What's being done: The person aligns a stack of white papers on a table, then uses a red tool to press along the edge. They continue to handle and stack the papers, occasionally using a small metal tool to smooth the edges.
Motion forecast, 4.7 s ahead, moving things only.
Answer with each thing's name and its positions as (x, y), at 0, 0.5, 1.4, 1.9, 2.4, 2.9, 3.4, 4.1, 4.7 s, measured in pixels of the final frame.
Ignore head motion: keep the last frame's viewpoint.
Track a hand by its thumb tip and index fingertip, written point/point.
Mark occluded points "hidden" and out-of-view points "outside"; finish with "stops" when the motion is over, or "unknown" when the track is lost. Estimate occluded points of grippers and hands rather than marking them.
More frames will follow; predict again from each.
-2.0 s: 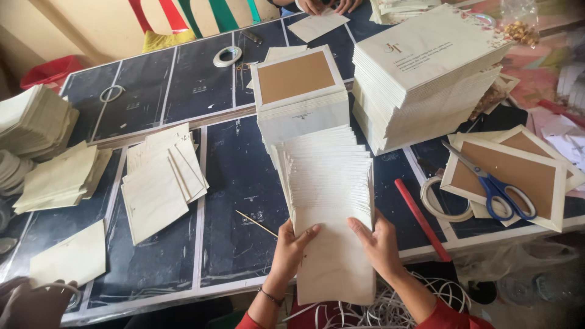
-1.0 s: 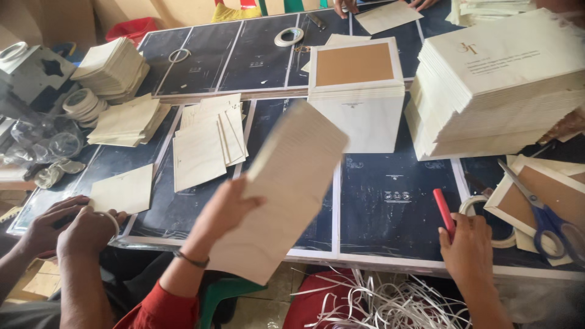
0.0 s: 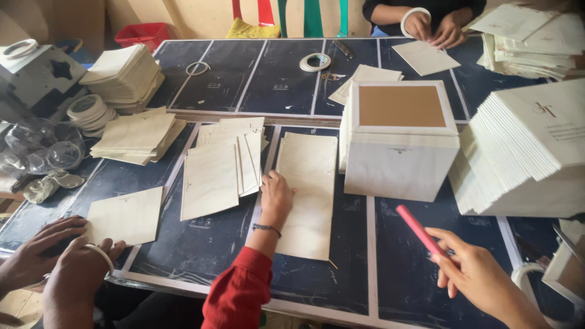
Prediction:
long red flat tool: (437, 249) (328, 177) (316, 202) (327, 193) (325, 188) (315, 229) (353, 232) (461, 234) (461, 234)
left hand: (296, 190)/(275, 177) (332, 200)/(300, 179) (316, 206)/(294, 183) (334, 218)/(293, 185) (334, 224)/(294, 188) (332, 224)/(294, 192) (335, 225)/(291, 192) (335, 231)/(299, 197) (335, 231)/(295, 195)
right hand: (436, 260)/(423, 235) (328, 177)/(321, 173) (321, 216)/(314, 198) (330, 201)/(322, 192) (329, 204)/(322, 178) (323, 245)/(310, 218) (365, 247)/(332, 218) (311, 200)/(310, 193) (307, 206)/(310, 193)

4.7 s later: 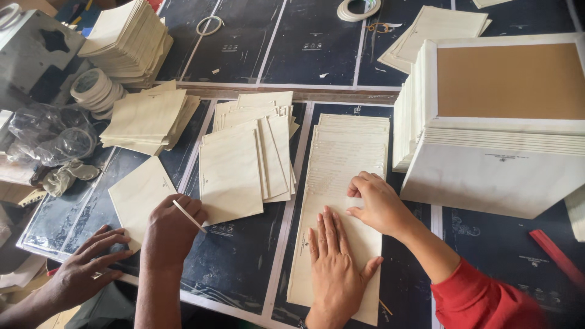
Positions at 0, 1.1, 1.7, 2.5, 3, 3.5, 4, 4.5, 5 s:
left hand: (385, 256)/(335, 213) (385, 258)/(335, 215) (384, 259)/(335, 216) (372, 258)/(335, 217) (373, 260)/(335, 218) (375, 263)/(338, 205) (375, 260)/(337, 205) (375, 261)/(338, 207) (374, 256)/(339, 202)
right hand: (347, 214)/(352, 198) (352, 205)/(351, 193) (351, 204)/(351, 190) (350, 201)/(351, 188) (352, 201)/(352, 189) (350, 191)/(350, 179) (348, 191)/(350, 177) (352, 167)/(350, 174) (350, 164)/(351, 170)

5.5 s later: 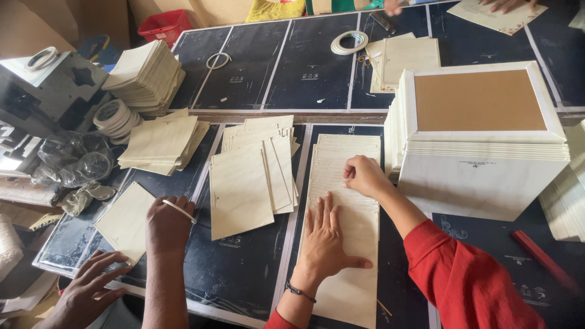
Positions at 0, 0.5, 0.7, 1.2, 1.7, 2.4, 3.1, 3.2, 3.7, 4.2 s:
left hand: (373, 267)/(335, 203) (374, 270)/(336, 199) (372, 270)/(339, 198) (372, 271)/(340, 196) stops
right hand: (344, 186)/(347, 180) (343, 187)/(346, 177) (343, 187)/(346, 176) (341, 167)/(345, 160) (350, 156)/(344, 161) (348, 159)/(349, 153) (372, 144)/(371, 138) (374, 141)/(372, 141) (366, 138)/(366, 139) (348, 160)/(354, 153)

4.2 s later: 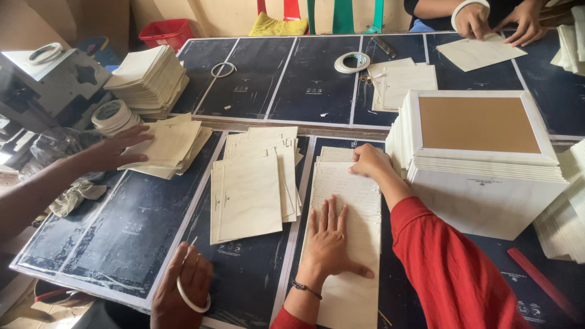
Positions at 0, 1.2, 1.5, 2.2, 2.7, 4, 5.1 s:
fanned stack of cream papers: (344, 239) (347, 243) (348, 242) (356, 240) (367, 252) (378, 261) (383, 325)
left hand: (374, 279)/(344, 204) (363, 252)/(346, 204) (362, 250)/(345, 204) (307, 221)/(308, 205) (312, 213)/(314, 213) (351, 255)/(332, 242) (302, 254)/(303, 253)
right hand: (350, 172)/(356, 166) (360, 166)/(371, 161) (359, 202)/(360, 181) (370, 214)/(374, 188) (364, 223)/(364, 197) (379, 233)/(368, 233) (393, 299)/(376, 258)

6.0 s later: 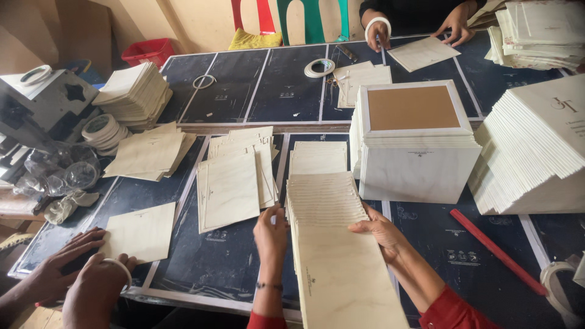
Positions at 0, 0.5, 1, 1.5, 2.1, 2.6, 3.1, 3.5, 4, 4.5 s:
fanned stack of cream papers: (340, 256) (322, 237) (320, 222) (318, 222) (312, 212) stops
left hand: (280, 212)/(282, 207) (305, 227)/(297, 210) (302, 215)/(289, 200) (306, 208)/(292, 196) (335, 201)/(318, 179) (336, 203)/(317, 178) (337, 204)/(317, 180) (339, 206)/(318, 184) stops
right hand: (347, 228)/(347, 197) (333, 218)/(354, 187) (329, 207)/(338, 183) (331, 204)/(336, 194) (321, 153)/(316, 158) (314, 151)/(318, 156) (315, 163)/(313, 159) (316, 166)/(313, 162) (334, 125)/(325, 124) (328, 150)/(318, 157)

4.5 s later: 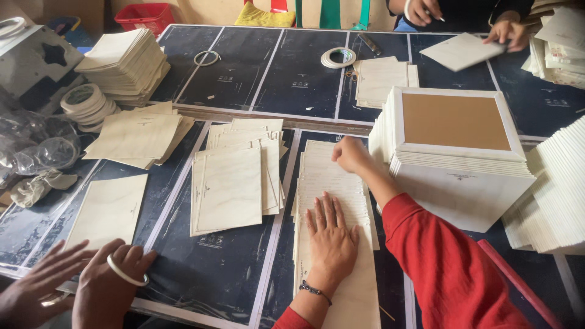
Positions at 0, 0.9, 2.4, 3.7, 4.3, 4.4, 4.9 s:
right hand: (344, 156)/(332, 162) (331, 159)/(331, 159) (332, 156)/(335, 149) (329, 160)/(332, 149) (467, 257)/(483, 277) outside/(572, 291) outside

